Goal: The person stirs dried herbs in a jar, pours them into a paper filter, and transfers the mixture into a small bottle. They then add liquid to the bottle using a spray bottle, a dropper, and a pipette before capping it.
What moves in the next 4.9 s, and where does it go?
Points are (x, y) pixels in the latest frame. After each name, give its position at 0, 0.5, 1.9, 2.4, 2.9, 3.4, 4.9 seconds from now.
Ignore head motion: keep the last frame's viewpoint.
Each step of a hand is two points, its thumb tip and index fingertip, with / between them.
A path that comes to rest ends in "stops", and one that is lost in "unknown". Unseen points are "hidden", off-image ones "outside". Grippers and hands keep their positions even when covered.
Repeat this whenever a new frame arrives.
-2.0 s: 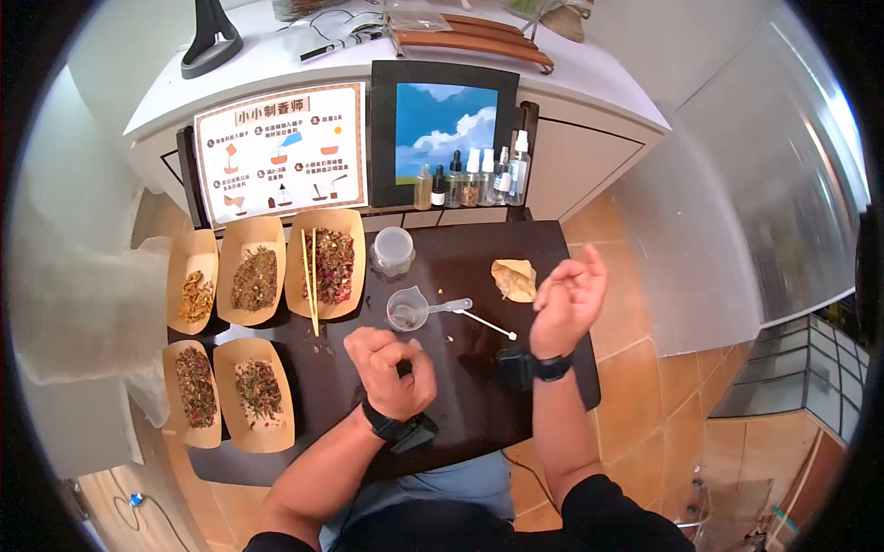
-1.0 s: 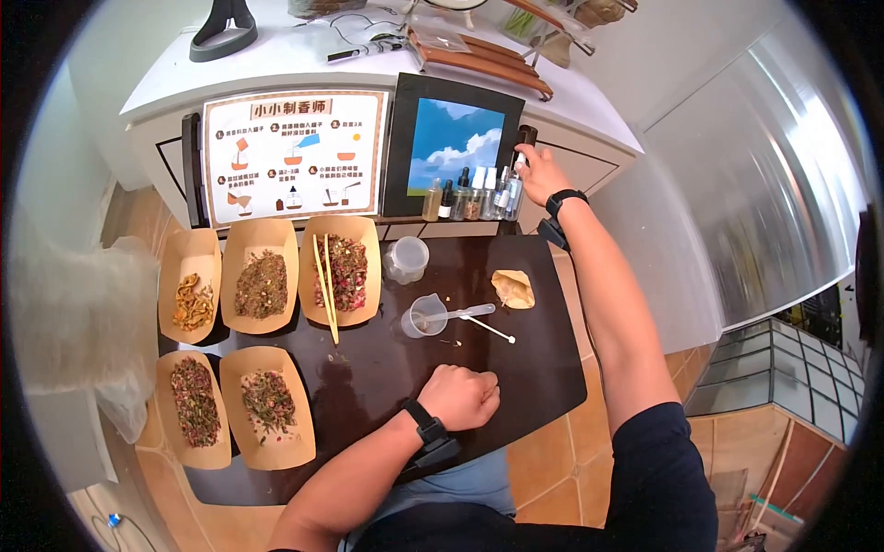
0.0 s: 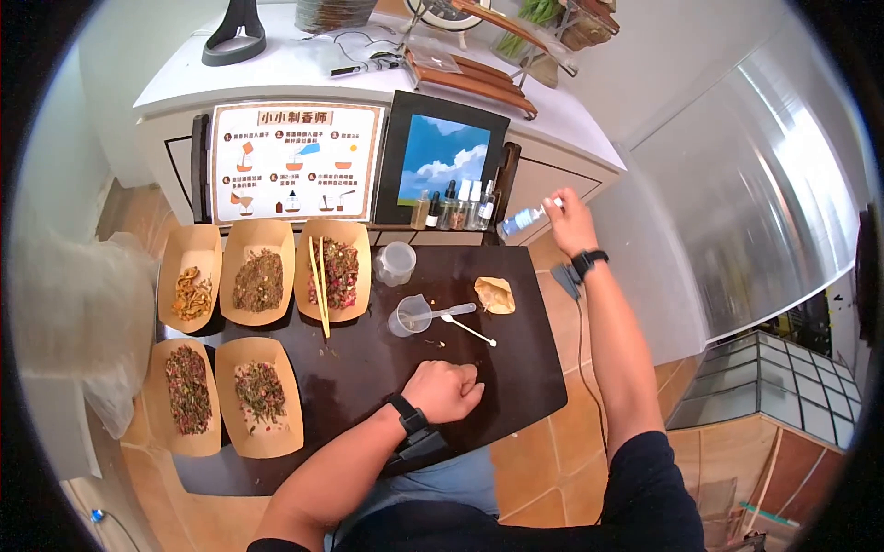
clear bottle with blue and white label: (521, 221) (494, 380) (485, 381) (488, 394) (426, 354) (389, 336) (407, 345)
white spray pump with dip tube: (552, 204) (533, 370) (545, 354) (468, 361) (372, 313) (325, 314) (347, 321)
clear plastic pipette: (443, 312) (443, 312) (443, 312) (443, 312) (451, 310) (455, 311) (512, 314)
left hand: (481, 387)/(460, 391) (501, 394)/(490, 355) (491, 403)/(489, 377) (490, 409)/(493, 386) (447, 364)/(406, 337) (413, 356)/(375, 327) (426, 367)/(404, 328)
right hand: (546, 201)/(554, 200) (527, 363)/(529, 361) (547, 359)/(548, 351) (502, 390)/(494, 382) (460, 332)/(472, 297) (463, 304)/(462, 299) (573, 302)/(551, 290)

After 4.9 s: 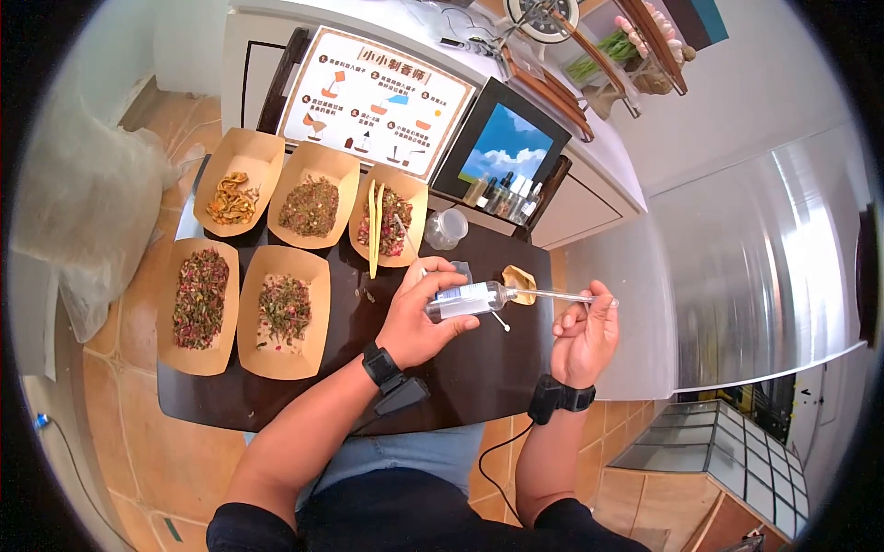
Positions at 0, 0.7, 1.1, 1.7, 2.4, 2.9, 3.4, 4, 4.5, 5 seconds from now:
left hand: (474, 325)/(464, 283) (467, 319)/(455, 280) (453, 292)/(462, 277) (463, 305)/(465, 271) (468, 316)/(468, 273) stops
right hand: (613, 297)/(593, 284) (624, 297)/(610, 277) (611, 289)/(594, 274) (593, 303)/(575, 290) (605, 303)/(586, 291) stops

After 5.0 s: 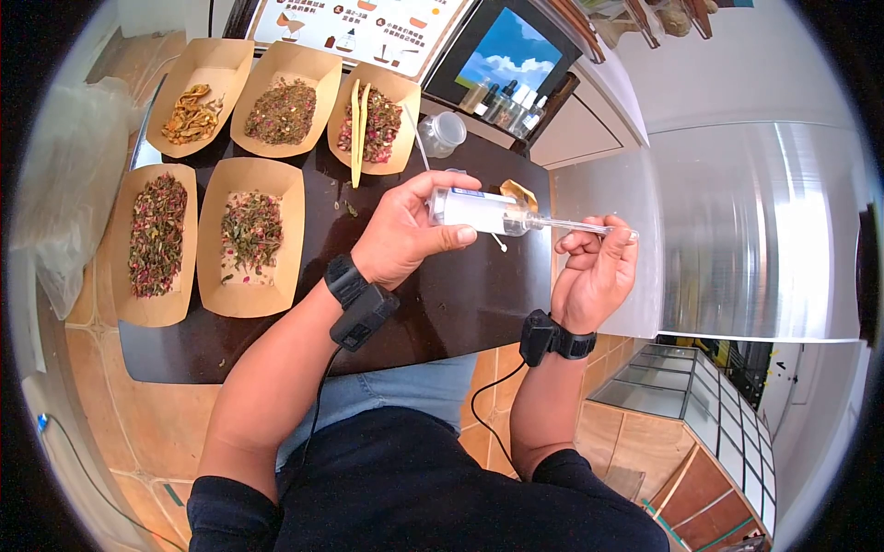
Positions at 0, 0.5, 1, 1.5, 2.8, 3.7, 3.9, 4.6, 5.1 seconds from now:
clear bottle with blue and white label: (479, 211) (479, 211) (445, 175) (437, 167) (437, 165) (437, 165) (438, 165) (437, 166) hidden
white spray pump with dip tube: (424, 157) (424, 157) (381, 149) (369, 146) (370, 143) (370, 144) (370, 144) (369, 144) hidden
clear plastic pipette: (573, 225) (575, 226) (584, 221) (524, 199) (507, 195) (507, 199) stops
left hand: (477, 234)/(475, 183) (477, 234)/(475, 184) (431, 181)/(433, 160) (420, 166)/(426, 155) stops
right hand: (631, 234)/(609, 219) (634, 235)/(611, 221) (648, 243)/(627, 224) (571, 205)/(561, 200) (549, 197)/(539, 200) (555, 205)/(537, 202) (552, 205)/(536, 202) (539, 196)/(534, 195) (541, 198)/(536, 197)

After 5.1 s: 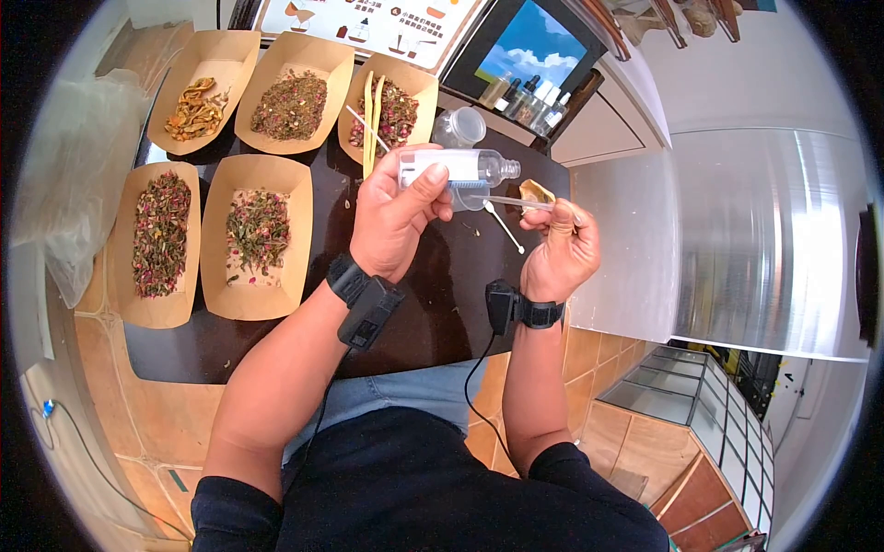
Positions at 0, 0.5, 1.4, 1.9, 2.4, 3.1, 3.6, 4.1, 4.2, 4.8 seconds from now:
clear bottle with blue and white label: hidden hidden (453, 169) (455, 170) (473, 190) (501, 233) (472, 183) (481, 197) (487, 201) (503, 234)
white spray pump with dip tube: hidden hidden (382, 144) (383, 143) (402, 130) (454, 184) (634, 265) (619, 262) (609, 260) (565, 258)
clear plastic pipette: (519, 203) (519, 203) (516, 203) (534, 204) (591, 232) hidden hidden hidden hidden hidden
right hand: (563, 204)/(558, 203) (561, 205)/(557, 205) (564, 211)/(550, 207) (585, 219)/(575, 213) (616, 249)/(602, 233) (472, 240)/(489, 218) (652, 276)/(646, 263) (638, 272)/(635, 261) (628, 270)/(625, 259) (572, 262)/(571, 251)

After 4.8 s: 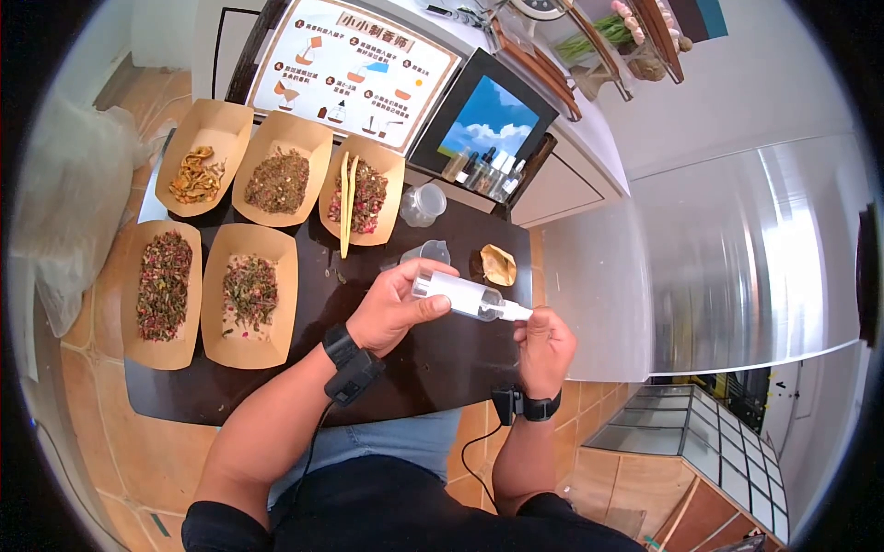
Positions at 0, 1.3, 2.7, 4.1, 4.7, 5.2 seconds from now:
clear bottle with blue and white label: (459, 295) (532, 248) (523, 188) stops
white spray pump with dip tube: (515, 312) (580, 272) (537, 163) hidden (543, 158) (543, 158)
left hand: (446, 297)/(452, 272) (463, 321)/(461, 275) (456, 316)/(457, 312) stops
right hand: (522, 315)/(521, 306) (571, 275)/(576, 267) (537, 162)/(541, 168) (520, 166)/(525, 165) (521, 169)/(524, 175) (521, 169)/(524, 173)

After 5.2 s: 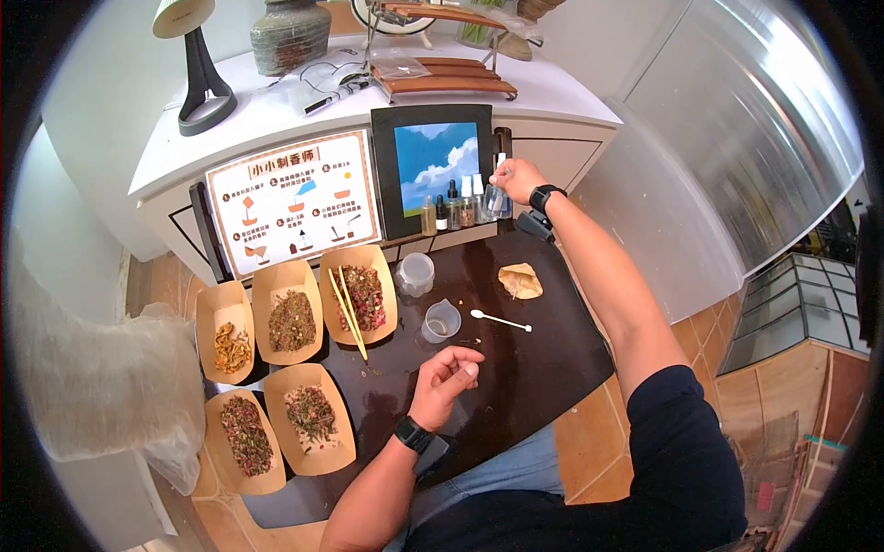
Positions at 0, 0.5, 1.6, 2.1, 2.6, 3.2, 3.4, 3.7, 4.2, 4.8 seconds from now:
small white-capped spray bottle with herbs: (467, 206) (467, 206) (467, 206) (467, 206) (467, 206) (467, 206) (467, 206) (467, 206) (467, 206) (443, 179)
right hand: (490, 180)/(497, 181) (487, 178)/(488, 166) (473, 187)/(467, 176) (471, 185)/(462, 174) (470, 186)/(461, 175) (470, 187)/(460, 173) (469, 188)/(461, 173) (469, 191)/(461, 175) (466, 190)/(465, 178) (449, 161)/(458, 158)

